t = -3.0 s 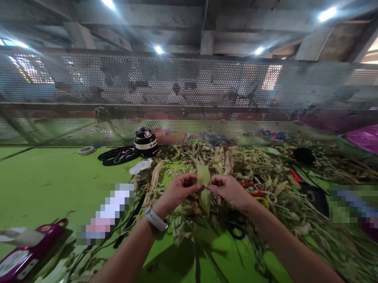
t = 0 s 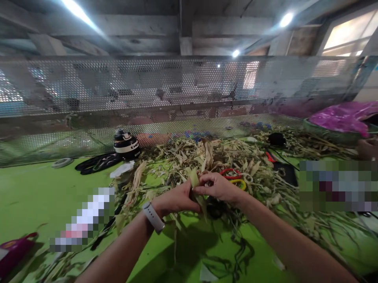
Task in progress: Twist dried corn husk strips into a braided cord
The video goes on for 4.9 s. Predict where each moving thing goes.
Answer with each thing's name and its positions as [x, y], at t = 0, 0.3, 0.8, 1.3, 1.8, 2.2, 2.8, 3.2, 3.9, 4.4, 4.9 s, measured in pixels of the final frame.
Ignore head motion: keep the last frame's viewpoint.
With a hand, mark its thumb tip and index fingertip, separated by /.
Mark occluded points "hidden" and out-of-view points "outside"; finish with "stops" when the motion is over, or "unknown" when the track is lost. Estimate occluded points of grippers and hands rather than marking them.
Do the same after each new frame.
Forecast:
pale green corn husk strip: [196, 184] [201, 171] [203, 181] [199, 182] [204, 174] [161, 162] [161, 165] [162, 166] [168, 170] stops
tan dried corn husk clump: [206, 156] [206, 156] [206, 156] [206, 156] [206, 156] [206, 156] [206, 156] [206, 156] [206, 156] [201, 149] [200, 137]
left hand: [203, 210]/[213, 186] [202, 191]/[205, 176] [206, 197]/[211, 195] [205, 199]/[206, 195] [192, 186]/[193, 198] [161, 170]/[167, 166] [167, 172]/[168, 164] [167, 172]/[168, 167] [173, 176]/[174, 172] [176, 178]/[179, 174] [176, 178]/[178, 174]
right hand: [192, 192]/[197, 193] [197, 177]/[200, 179] [198, 173]/[203, 178] [196, 177]/[198, 179] [218, 155]/[220, 157] [230, 152]/[229, 155] [209, 161]/[209, 163] [198, 160]/[199, 166] [201, 173]/[198, 172] [199, 154]/[203, 159] [209, 127]/[212, 134]

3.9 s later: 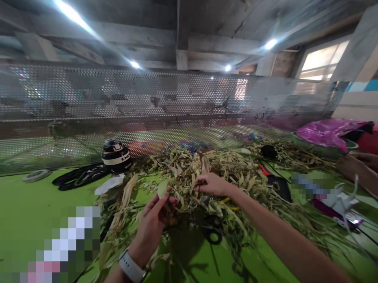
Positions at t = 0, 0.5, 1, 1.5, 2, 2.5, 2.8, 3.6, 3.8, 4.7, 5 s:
pale green corn husk strip: [162, 189] [165, 189] [164, 189] [166, 189] [172, 191] [169, 192] [176, 199] [186, 200] [186, 200] [182, 196] [174, 190]
tan dried corn husk clump: [202, 164] [197, 163] [197, 152] [208, 153] [203, 161] stops
narrow pale corn husk strip: hidden hidden hidden hidden hidden [199, 186] [185, 196] [204, 182] [199, 197] [193, 184] [195, 186]
left hand: [169, 197]/[169, 191] [172, 198]/[174, 193] [172, 199]/[173, 192] [173, 200]/[174, 195] [176, 202]/[178, 200] [175, 199]/[178, 199] [181, 201]/[183, 194] [191, 210]/[193, 213] [189, 207]/[192, 210] [188, 211]/[189, 218] [175, 199]/[182, 208]
right hand: [197, 190]/[195, 189] [195, 169]/[200, 174] [207, 144]/[209, 150] [222, 142]/[220, 142] [215, 203]/[213, 200] [193, 187]/[198, 186] [183, 196]/[185, 196] [219, 157]/[218, 160] [227, 155]/[228, 155] [186, 192]/[194, 200] [192, 190]/[194, 192]

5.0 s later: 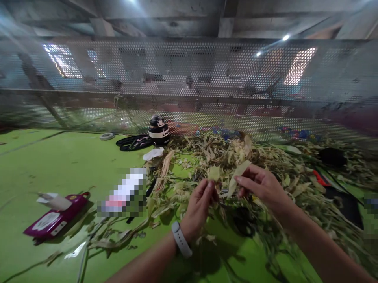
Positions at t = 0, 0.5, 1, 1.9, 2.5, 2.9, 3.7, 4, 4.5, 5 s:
pale green corn husk strip: [214, 174] [225, 195] [226, 188] [226, 189] [228, 198] [225, 200] [220, 200] [215, 184] [231, 189] [230, 193]
narrow pale corn husk strip: [238, 176] [230, 183] [232, 181] hidden hidden hidden hidden hidden hidden hidden
left hand: [215, 183]/[219, 194] [224, 191]/[230, 197] [235, 200]/[231, 201] [219, 192]/[222, 203] [236, 211]/[233, 219] [219, 198]/[211, 206] [209, 196]/[201, 208] [192, 180]/[182, 193] [236, 195]/[220, 201] [234, 189]/[224, 200]
right hand: [235, 180]/[236, 182] [231, 193]/[226, 192] [228, 189]/[228, 190] [246, 165]/[250, 172] [229, 207]/[230, 217] [236, 205]/[238, 212] [239, 203]/[238, 209] [250, 187]/[251, 194] [237, 191]/[228, 195] [236, 190]/[237, 202]

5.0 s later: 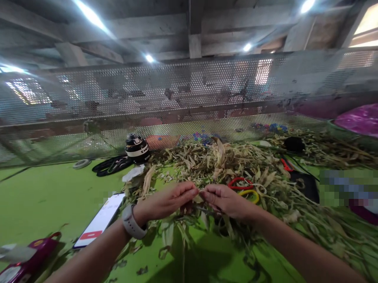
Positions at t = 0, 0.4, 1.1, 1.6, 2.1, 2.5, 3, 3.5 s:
pale green corn husk strip: [198, 197] [192, 186] [182, 191] [183, 195] [183, 184] [181, 183] [180, 184] [182, 180]
left hand: [199, 193]/[193, 205] [181, 184]/[174, 195] [159, 186]/[150, 194] [162, 181]/[150, 189] [167, 170]/[165, 172] [166, 172]/[168, 171] [167, 173]/[172, 173] [168, 174]/[169, 175]
right hand: [202, 193]/[208, 204] [205, 190]/[203, 201] [208, 202]/[208, 210] [205, 211]/[207, 221] [202, 205]/[209, 214] [203, 203]/[209, 212] [209, 200]/[205, 201] unknown

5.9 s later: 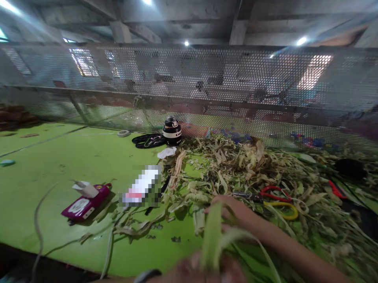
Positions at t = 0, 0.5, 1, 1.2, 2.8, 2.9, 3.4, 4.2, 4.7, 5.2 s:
pale green corn husk strip: hidden [201, 166] [221, 169] [218, 167] [218, 168] [210, 164] [205, 165] [222, 170] [221, 172] [206, 160]
tapered cream corn husk piece: hidden [227, 182] [237, 177] [244, 180] [236, 168] [236, 169] [230, 172] [233, 174] [235, 181] [232, 181]
right hand: [215, 226]/[209, 219] [235, 177]/[233, 181] [240, 178]/[238, 181] [243, 171]/[242, 177] [237, 176]/[238, 179] [237, 176]/[237, 180] [231, 181]/[234, 186] [233, 185]/[236, 190] [238, 186]/[242, 196] unknown

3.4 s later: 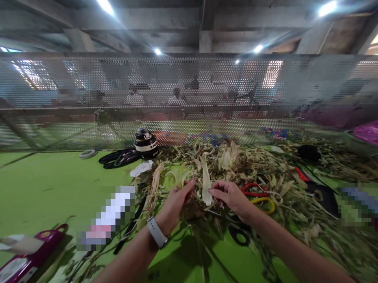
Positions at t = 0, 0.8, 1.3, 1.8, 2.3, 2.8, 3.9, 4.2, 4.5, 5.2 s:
pale green corn husk strip: [179, 178] [197, 180] [198, 181] [180, 172] [193, 184] [181, 182] [182, 183] [189, 184] [215, 200] [222, 191]
tapered cream corn husk piece: [206, 181] [209, 181] [210, 190] [208, 190] [206, 191] [197, 202] hidden hidden hidden hidden
left hand: [198, 182]/[197, 190] [210, 196]/[212, 200] [201, 197]/[199, 203] [195, 180]/[200, 182] [205, 190]/[215, 196] [194, 185]/[200, 189] [193, 181]/[194, 198] [202, 188]/[200, 209] [229, 221]/[219, 234] [213, 201]/[208, 214]
right hand: [207, 191]/[212, 195] [211, 193]/[215, 198] [212, 196]/[218, 205] unknown

